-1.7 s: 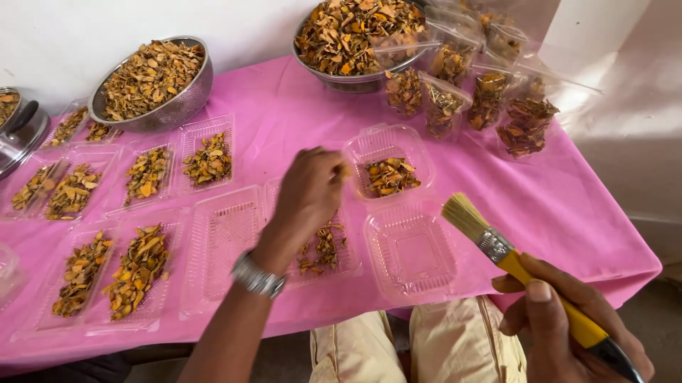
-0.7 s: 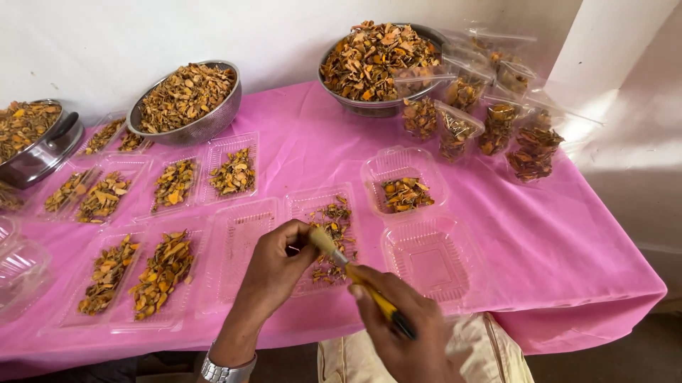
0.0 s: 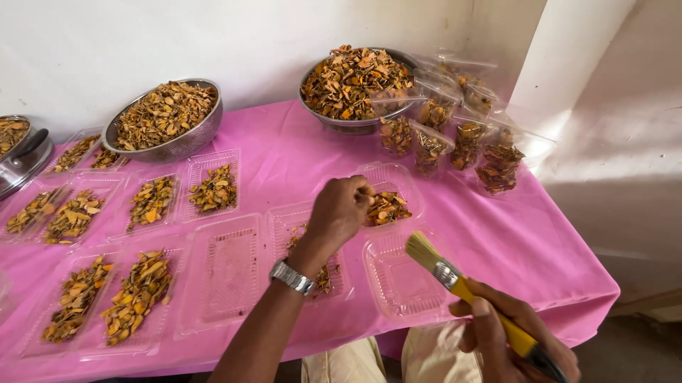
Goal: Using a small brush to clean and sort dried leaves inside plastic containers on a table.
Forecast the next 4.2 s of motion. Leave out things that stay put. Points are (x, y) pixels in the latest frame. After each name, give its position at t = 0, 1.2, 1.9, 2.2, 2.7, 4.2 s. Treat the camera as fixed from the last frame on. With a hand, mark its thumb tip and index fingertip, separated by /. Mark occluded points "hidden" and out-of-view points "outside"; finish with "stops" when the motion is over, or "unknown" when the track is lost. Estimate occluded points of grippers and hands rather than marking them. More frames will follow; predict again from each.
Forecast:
yellow-handled paintbrush: (477, 302) (362, 264) (333, 270) (378, 269) (480, 275) (389, 276)
small dried orange leaf piece: hidden (291, 237) (295, 228) (319, 214) (357, 198) hidden
left hand: (365, 202)/(371, 204) (293, 237)/(287, 256) (296, 237)/(306, 239) (317, 223)/(323, 228) (350, 208)/(351, 213) (323, 225)/(324, 221)
right hand: (482, 298)/(470, 282) (353, 278)/(350, 254) (335, 273)/(329, 256) (380, 271)/(368, 257) (487, 274)/(475, 261) (389, 283)/(380, 270)

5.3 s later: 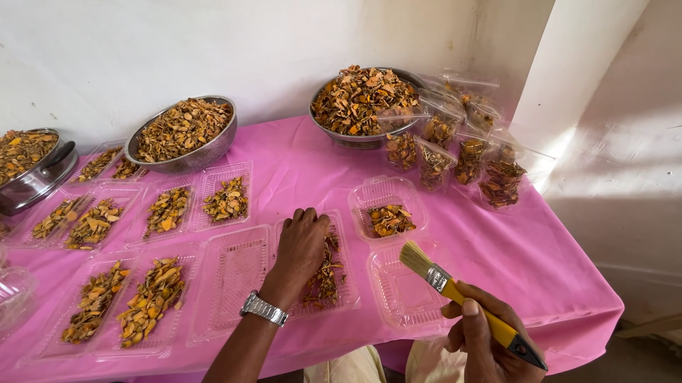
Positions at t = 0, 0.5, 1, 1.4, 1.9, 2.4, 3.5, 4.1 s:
yellow-handled paintbrush: (468, 302) (460, 307) (437, 298) (348, 282) (423, 286) (487, 319) (320, 237) (312, 239)
small dried orange leaf piece: hidden hidden (320, 240) (306, 253) (348, 223) hidden hidden hidden
left hand: (310, 238)/(326, 223) (329, 247)/(329, 233) (322, 252)/(321, 250) (305, 258)/(299, 259) (346, 232)/(342, 230) (325, 246)/(329, 225) (298, 323)/(293, 305) (295, 322)/(292, 308)
right hand: (474, 301)/(460, 287) (465, 308)/(450, 292) (436, 301)/(426, 286) (348, 287)/(342, 270) (421, 294)/(415, 273) (490, 319)/(476, 301) (320, 246)/(310, 230) (318, 250)/(302, 234)

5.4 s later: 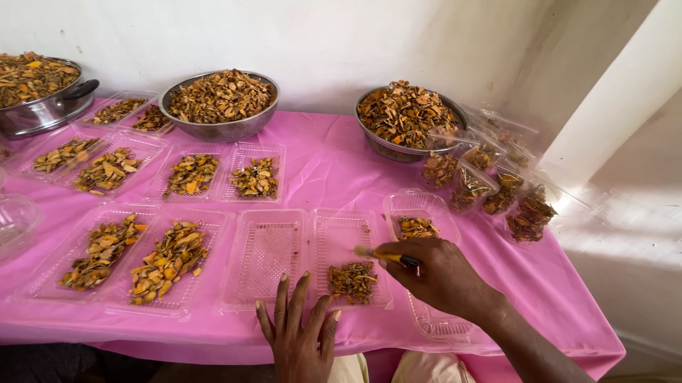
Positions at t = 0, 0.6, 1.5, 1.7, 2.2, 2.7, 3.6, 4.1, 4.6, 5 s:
yellow-handled paintbrush: (387, 256) (380, 259) (460, 275) (462, 279) (419, 294) (492, 293) (508, 320) (407, 289) (509, 299) (525, 314)
left hand: (334, 314)/(331, 300) (335, 315)/(332, 301) (339, 274)/(355, 271) (343, 271)/(347, 274) (350, 263)/(356, 265) (393, 232)/(399, 239) (344, 267)/(348, 265) (355, 261)/(354, 269) (398, 223)/(402, 237) (366, 272)/(373, 256)
right hand: (381, 263)/(373, 254) (382, 265)/(372, 249) (460, 283)/(446, 263) (461, 287)/(448, 266) (414, 306)/(412, 280) (486, 311)/(490, 283) (504, 326)/(498, 304) (402, 304)/(399, 279) (510, 306)/(507, 285) (529, 319)/(522, 300)

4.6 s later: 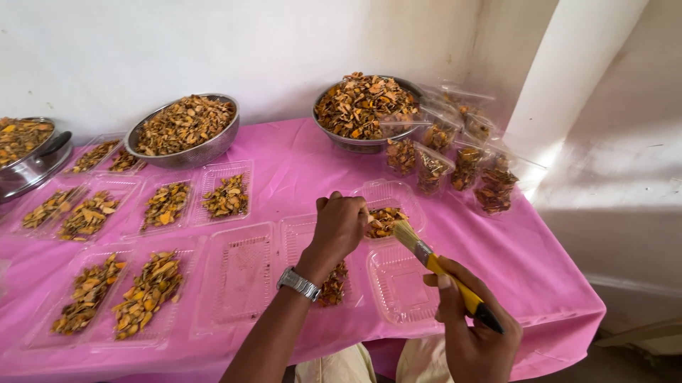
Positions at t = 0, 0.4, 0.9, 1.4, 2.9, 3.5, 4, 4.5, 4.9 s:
yellow-handled paintbrush: (444, 274) (463, 287) (456, 288) (367, 281) (477, 288) (400, 293) (362, 291) (450, 298) (474, 295)
pinch of dried leaf bits: hidden hidden hidden hidden hidden (326, 256) (320, 250) (378, 205) hidden
left hand: (359, 215)/(364, 227) (335, 268)/(340, 251) (337, 271)/(340, 267) (322, 249)/(323, 246) (319, 293)/(325, 280) (326, 256)/(325, 257) (321, 253)/(324, 250) (376, 208)/(376, 208) (367, 217)/(371, 225)
right hand: (444, 282)/(443, 261) (465, 291)/(461, 273) (457, 294)/(453, 276) (362, 296)/(362, 269) (480, 292)/(472, 276) (400, 304)/(397, 281) (364, 303)/(359, 284) (455, 305)/(446, 284) (481, 299)/(470, 282)

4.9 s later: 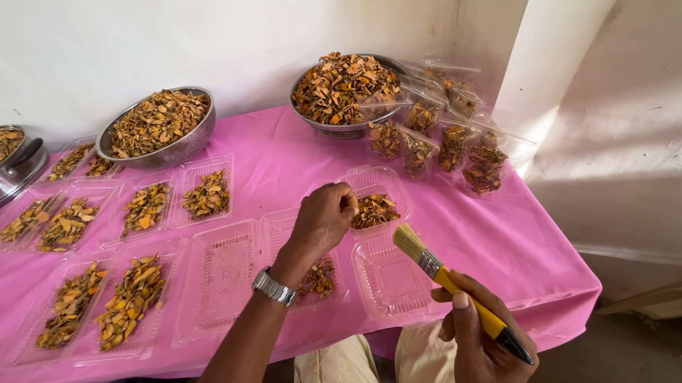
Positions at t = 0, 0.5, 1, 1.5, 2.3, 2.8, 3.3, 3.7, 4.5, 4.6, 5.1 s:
yellow-handled paintbrush: (457, 290) (440, 293) (438, 292) (434, 292) (347, 292) (433, 293) (461, 291) (456, 289) (407, 281) (373, 273) (327, 257)
pinch of dried leaf bits: hidden hidden hidden hidden (296, 249) (362, 200) hidden hidden hidden hidden hidden
left hand: (349, 209)/(353, 217) (312, 297)/(326, 262) (317, 293)/(333, 266) (318, 280)/(319, 285) (299, 254)/(305, 244) (362, 209)/(366, 205) (360, 203)/(375, 207) (324, 217)/(330, 218) (299, 261)/(310, 256) (295, 285)/(297, 266) (285, 336)/(275, 309)
right hand: (464, 294)/(453, 276) (445, 295)/(436, 278) (443, 294)/(433, 279) (436, 296)/(427, 280) (347, 305)/(344, 282) (438, 301)/(431, 279) (466, 294)/(457, 275) (462, 291)/(451, 274) (404, 292)/(399, 267) (368, 282)/(358, 255) (320, 265)/(316, 253)

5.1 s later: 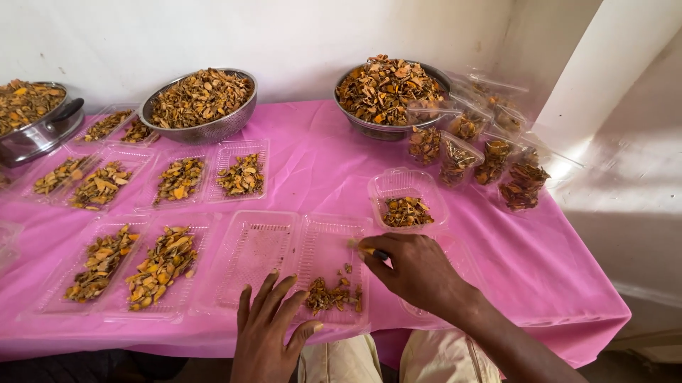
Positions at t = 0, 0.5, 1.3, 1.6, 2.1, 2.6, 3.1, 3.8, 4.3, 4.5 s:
yellow-handled paintbrush: (369, 250) (368, 255) (364, 249) (369, 270) (369, 276) (392, 270) (406, 274) (418, 281) (417, 286) (411, 288)
left hand: (315, 323)/(306, 295) (326, 329)/(313, 302) (330, 323)/(320, 303) (333, 319)/(322, 300) (332, 316)/(323, 303) (323, 299)/(335, 268) (338, 296)/(335, 285) (315, 301)/(331, 279) (316, 293)/(322, 289) (318, 290)/(321, 291)
right hand: (362, 256)/(357, 245) (364, 261)/(360, 253) (357, 258)/(353, 246) (364, 276)/(357, 266) (365, 279)/(360, 277) (388, 273)/(383, 263) (402, 279)/(396, 266) (412, 287)/(407, 274) (411, 291)/(406, 278) (406, 293)/(401, 281)

